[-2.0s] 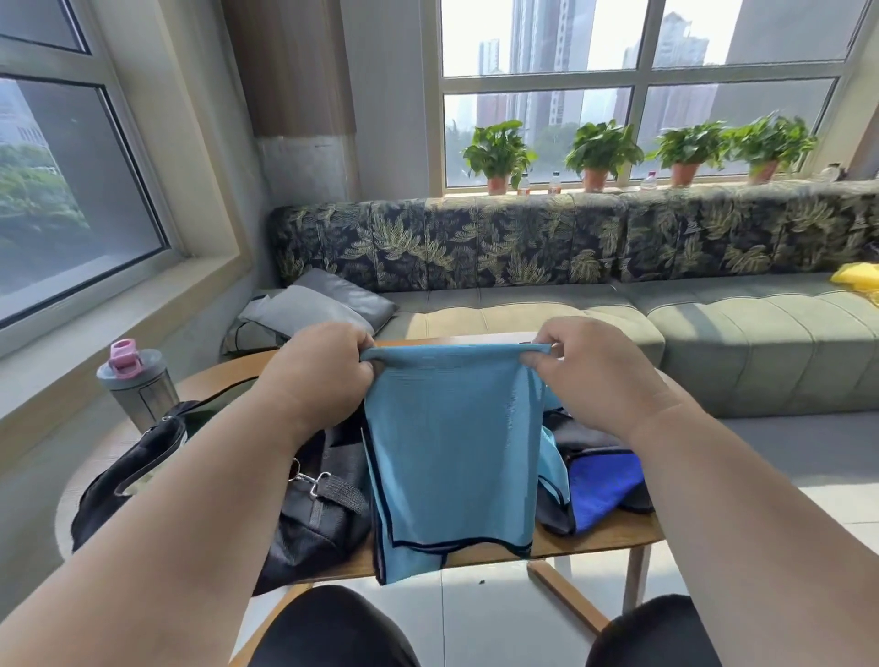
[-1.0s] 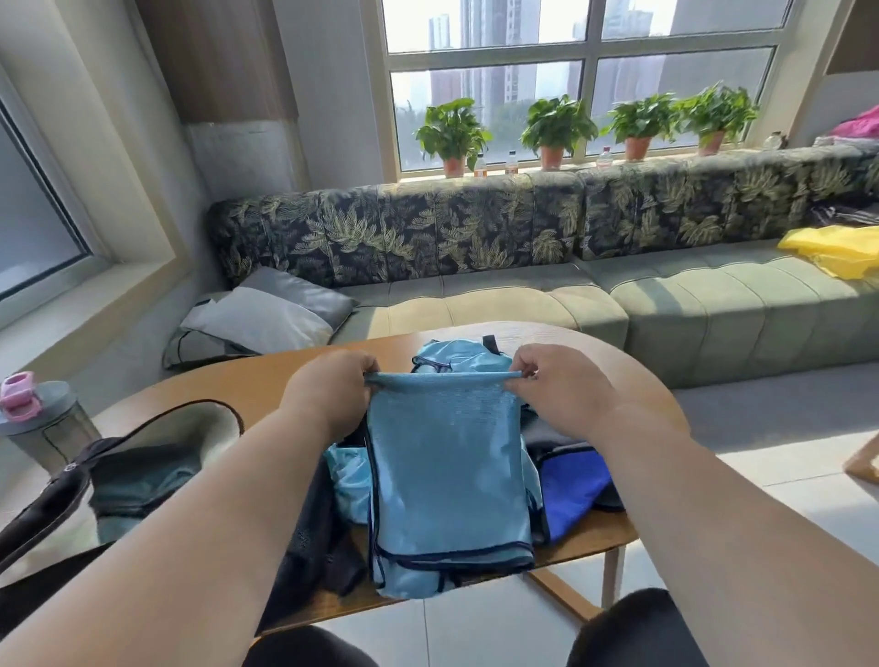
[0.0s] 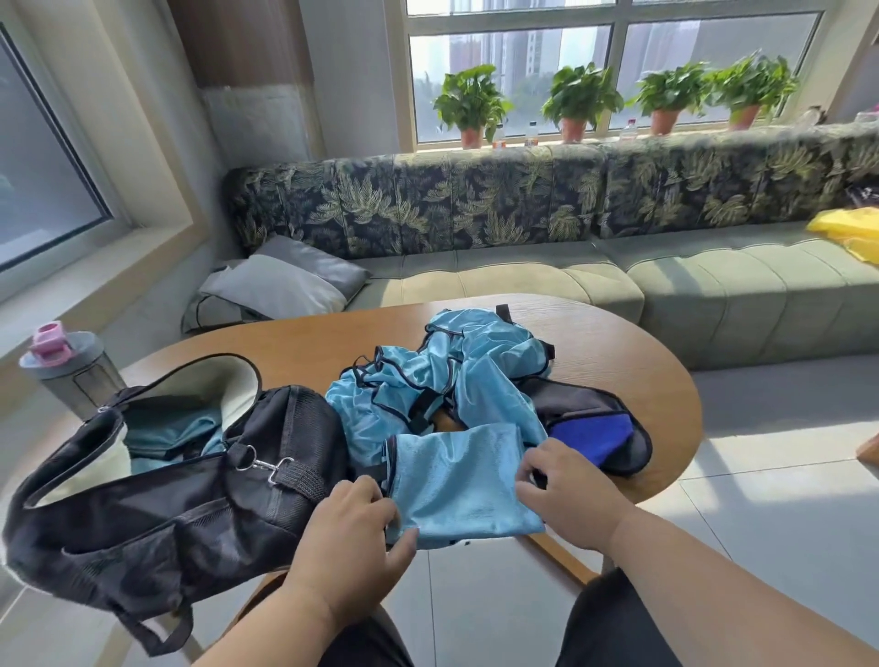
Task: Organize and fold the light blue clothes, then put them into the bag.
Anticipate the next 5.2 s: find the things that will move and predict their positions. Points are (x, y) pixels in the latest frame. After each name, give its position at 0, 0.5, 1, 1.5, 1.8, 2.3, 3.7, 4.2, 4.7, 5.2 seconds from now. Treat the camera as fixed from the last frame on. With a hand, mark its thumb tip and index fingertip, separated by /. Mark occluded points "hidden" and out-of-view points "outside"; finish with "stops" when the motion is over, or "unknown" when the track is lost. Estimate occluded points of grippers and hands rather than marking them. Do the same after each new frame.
light blue sports bib: (460, 484) (468, 486) (467, 444) (467, 454) (469, 469) (460, 489) (412, 529) (369, 522) (251, 430) (156, 429)
black duffel bag: (179, 495) (179, 495) (179, 495) (179, 495) (179, 495) (179, 495) (179, 495) (145, 506) (145, 511) (126, 512)
left hand: (414, 533)/(393, 537) (428, 499)/(411, 448) (440, 475)/(404, 410) (404, 517)/(399, 436) (429, 536)/(438, 482) (437, 510)/(426, 537) (389, 492)/(373, 481) (197, 470)/(181, 422) (53, 486)/(37, 475) (28, 465)/outside
right hand: (518, 488)/(520, 488) (490, 455)/(505, 442) (476, 388)/(481, 385) (434, 495)/(445, 492) (441, 529)/(449, 523) (503, 517)/(510, 513) (408, 522)/(388, 467) (364, 496)/(362, 483) (271, 399)/(256, 408) (183, 405)/(169, 412)

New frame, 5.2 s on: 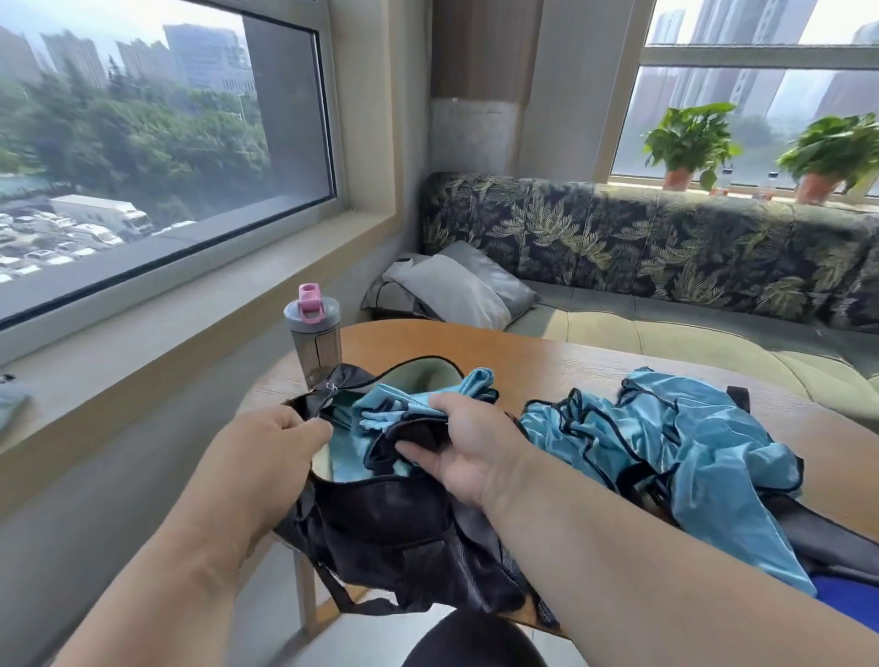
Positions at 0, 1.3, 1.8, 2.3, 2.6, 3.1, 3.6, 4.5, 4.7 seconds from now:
light blue sports bib: (405, 419) (412, 476) (405, 486) (435, 469) (436, 467) (383, 483) (376, 485) (401, 497) (397, 500)
black duffel bag: (398, 509) (428, 525) (431, 526) (433, 519) (433, 520) (430, 524) (419, 525) (434, 538) (431, 541)
left hand: (322, 424)/(302, 458) (347, 471)/(322, 495) (346, 474)/(317, 498) (333, 463)/(303, 488) (329, 466)/(301, 491) (331, 467)/(300, 494) (330, 470)/(299, 495) (333, 481)/(301, 506) (331, 491)/(305, 518)
right hand: (433, 405)/(418, 406) (434, 426)/(424, 419) (421, 493)/(436, 477) (495, 488)/(503, 486) (474, 499)/(489, 494) (412, 484)/(427, 484) (398, 483)/(411, 481) (445, 526)/(450, 522) (439, 550)/(449, 510)

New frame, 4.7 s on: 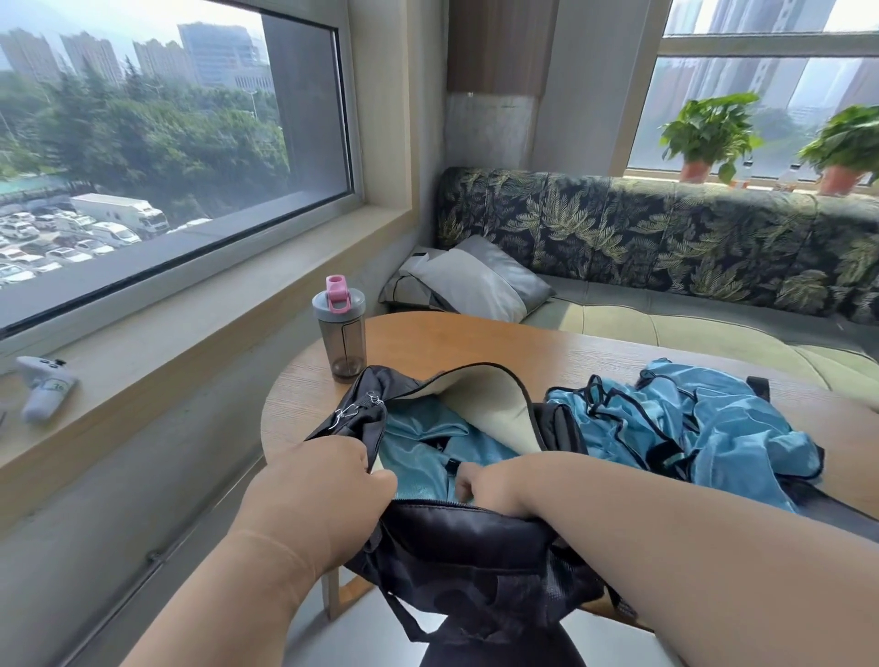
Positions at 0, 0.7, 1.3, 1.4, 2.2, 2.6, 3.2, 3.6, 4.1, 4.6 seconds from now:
light blue sports bib: (426, 479) (448, 502) (421, 488) (415, 495) (411, 478) (421, 480) (427, 477) stops
light blue sports bib: (735, 429) (735, 429) (735, 429) (735, 429) (735, 429) (735, 429) (735, 429) (743, 451) (795, 439) (791, 439)
black duffel bag: (460, 516) (451, 526) (451, 529) (449, 537) (451, 533) (448, 527) (451, 505) (406, 477) stops
left hand: (370, 465)/(347, 488) (360, 490)/(356, 503) (350, 471)/(344, 481) (360, 476)/(346, 498) (376, 472)/(356, 494) (370, 480)/(363, 484) (580, 439)/(550, 458) (697, 506)/(674, 513) (705, 509)/(677, 444) (756, 523)/(743, 473)
right hand: (466, 525)/(474, 490) (492, 551)/(499, 511) (436, 507)/(452, 478) (445, 519)/(438, 493) (435, 518)/(427, 514) (445, 493)/(438, 475) (674, 478)/(681, 509) (765, 547)/(798, 524) (843, 463)/(816, 450) outside

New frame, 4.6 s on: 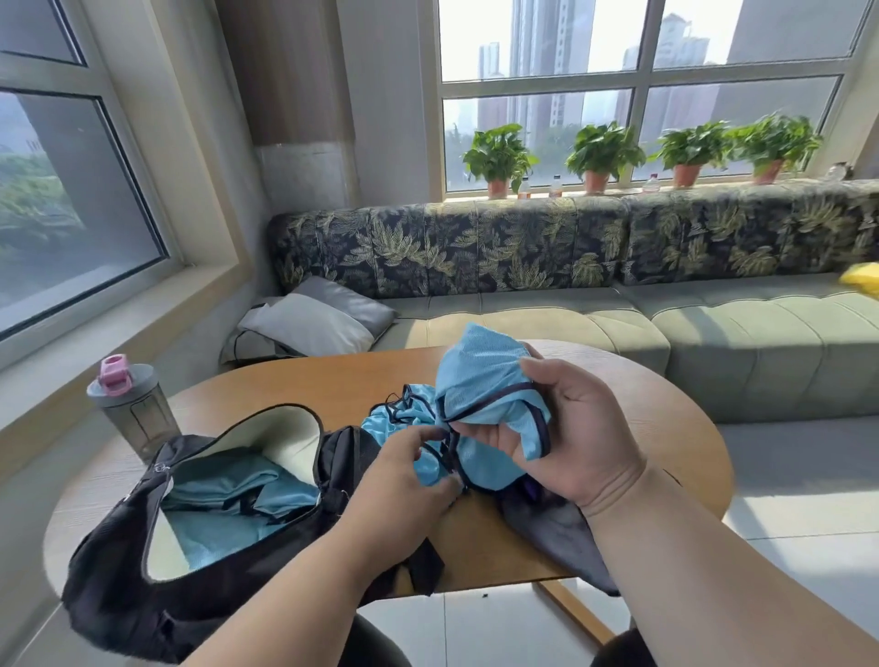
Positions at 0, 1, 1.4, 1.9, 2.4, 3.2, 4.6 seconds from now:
light blue sports bib: (490, 399) (412, 502) (419, 508) (422, 517) (445, 487) (488, 488) (392, 547)
royal blue and black fabric pad: (556, 529) (597, 517) (591, 471) (685, 565) stops
left hand: (458, 473)/(448, 437) (331, 429)/(352, 397) (345, 422)/(360, 397) (359, 423)/(377, 402) (334, 398)/(341, 393) (417, 490)/(406, 491) (318, 387)/(349, 384)
right hand: (506, 366)/(471, 340) (541, 522)/(540, 530) (513, 485)/(512, 488) (418, 505)/(428, 493) (541, 377)/(512, 385) (572, 326)/(515, 342) (421, 513)/(422, 518)

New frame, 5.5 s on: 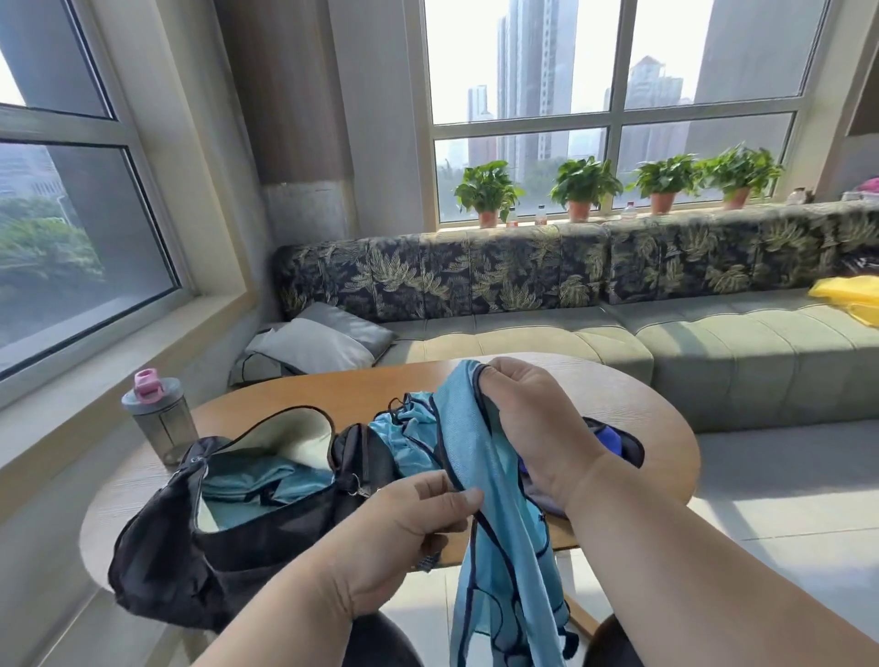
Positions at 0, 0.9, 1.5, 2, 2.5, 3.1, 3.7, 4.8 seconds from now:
light blue sports bib: (497, 516) (457, 519) (417, 510) (407, 485) (469, 543) (416, 538) (417, 524) (413, 523)
left hand: (487, 493)/(487, 496) (389, 431)/(424, 430) (344, 352)/(374, 347) (314, 343)/(341, 322) (481, 506)/(455, 514) (389, 399)/(416, 416) (399, 413)/(431, 430) (384, 403)/(420, 425)
right hand: (469, 367)/(472, 390) (471, 377)/(435, 385) (437, 474)/(425, 455) (464, 483)/(465, 499) (458, 416)/(457, 429) (419, 464)/(417, 488) (413, 448)/(406, 449) (413, 440)/(416, 404)

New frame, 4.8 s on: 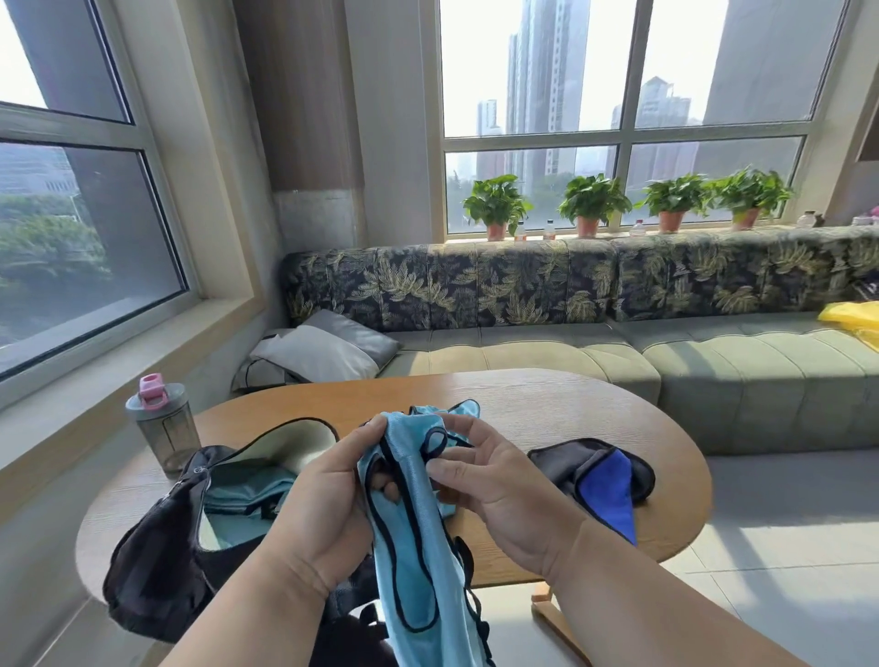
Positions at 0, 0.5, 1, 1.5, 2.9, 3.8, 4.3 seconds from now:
light blue sports bib: (423, 550) (431, 561) (430, 573) (461, 571) (453, 564) stops
left hand: (397, 424)/(432, 447) (391, 423)/(414, 439) (394, 429)/(419, 452) (336, 417)/(351, 401) (406, 424)/(389, 435) (421, 428)/(419, 434) (406, 429)/(394, 438)
right hand: (425, 463)/(428, 424) (447, 448)/(446, 393) (450, 455)/(442, 446) (541, 368)/(542, 389) (453, 437)/(465, 459) (462, 439)/(452, 420) (460, 437)/(454, 437)

